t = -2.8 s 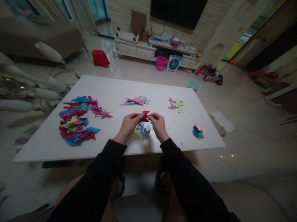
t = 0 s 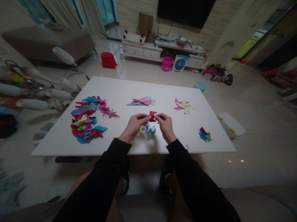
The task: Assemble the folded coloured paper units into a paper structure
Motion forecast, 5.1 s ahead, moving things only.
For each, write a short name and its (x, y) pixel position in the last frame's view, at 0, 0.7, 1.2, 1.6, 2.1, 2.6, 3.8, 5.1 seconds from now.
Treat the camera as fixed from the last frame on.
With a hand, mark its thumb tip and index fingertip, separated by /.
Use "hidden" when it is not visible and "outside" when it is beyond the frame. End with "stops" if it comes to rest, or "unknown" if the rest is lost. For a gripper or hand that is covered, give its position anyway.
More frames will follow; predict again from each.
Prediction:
red folded paper unit: (153, 117) (153, 116) (153, 116) (153, 116) (153, 116) (155, 115) (191, 119) (198, 130)
left hand: (152, 117)/(150, 117) (153, 118)/(150, 117) (153, 117)/(149, 117) (153, 117)/(148, 117) (153, 117)/(148, 117) (148, 114)/(146, 115) (144, 114)/(144, 114) (146, 115)/(146, 116)
right hand: (155, 116)/(154, 118) (155, 116)/(155, 118) (156, 116)/(155, 118) (155, 116)/(155, 118) (155, 116)/(155, 118) (157, 116)/(157, 117) (193, 119)/(193, 120) (146, 145)/(162, 148)

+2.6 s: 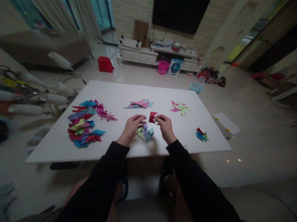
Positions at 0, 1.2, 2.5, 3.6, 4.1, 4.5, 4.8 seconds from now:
red folded paper unit: (153, 117) (187, 121) (195, 130) stops
left hand: (146, 117)/(144, 118) (142, 117)/(141, 117) (144, 118)/(144, 119) (115, 110)/(113, 110) (115, 110)/(114, 110) (123, 112)/(123, 112) (126, 108)/(125, 110)
right hand: (154, 118)/(154, 119) (189, 120)/(189, 121) (145, 146)/(159, 148) unknown

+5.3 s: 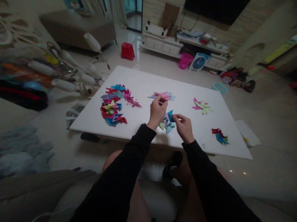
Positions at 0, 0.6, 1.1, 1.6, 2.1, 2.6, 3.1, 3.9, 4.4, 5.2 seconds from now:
blue folded paper unit: (170, 115) (179, 112) (179, 113) (177, 113) (180, 112) (180, 112) (196, 114) (227, 130) hidden hidden
left hand: (166, 103)/(167, 102) (186, 112)/(181, 109) (184, 116)/(181, 111) (182, 116)/(179, 110) (189, 115)/(178, 113) (187, 114)/(179, 113) (188, 116)/(184, 114) (180, 111)/(177, 109) (180, 110)/(178, 110) (175, 107)/(175, 108)
right hand: (172, 116)/(170, 118) (186, 114)/(183, 115) (187, 116)/(188, 115) (184, 114)/(183, 115) (185, 113)/(184, 114) (185, 113)/(184, 114) (202, 116)/(201, 117) (229, 132)/(229, 133) unknown

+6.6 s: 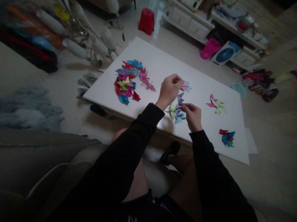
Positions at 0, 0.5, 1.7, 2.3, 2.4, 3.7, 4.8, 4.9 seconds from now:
purple folded paper unit: (181, 101) (198, 102) (205, 112) (208, 106) (209, 107) (215, 107) (218, 107) (219, 107)
left hand: (181, 82)/(181, 85) (202, 101)/(199, 99) (203, 111)/(205, 107) (202, 110)/(203, 103) (203, 110)/(201, 104) (210, 106)/(202, 105) (213, 107)/(202, 106) (214, 107)/(203, 107)
right hand: (181, 105)/(180, 105) (198, 106)/(194, 107) (201, 110)/(201, 112) (205, 108)/(205, 109) (206, 108)/(205, 110) (210, 107)/(208, 108) stops

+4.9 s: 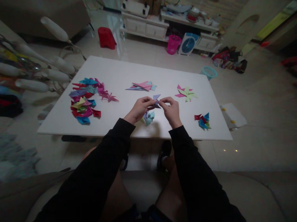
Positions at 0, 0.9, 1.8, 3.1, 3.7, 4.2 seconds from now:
purple folded paper unit: (156, 101) (158, 98) (218, 120) (202, 122) stops
red folded paper unit: (97, 114) (97, 114) (97, 114) (97, 114) (94, 113) (139, 108)
left hand: (158, 101)/(152, 104) (157, 101)/(152, 102) (158, 99)/(157, 100) (136, 90)/(139, 100) (121, 91)/(127, 93) (114, 85)/(119, 95)
right hand: (159, 102)/(159, 104) (158, 101)/(158, 103) (221, 120)/(220, 121) unknown

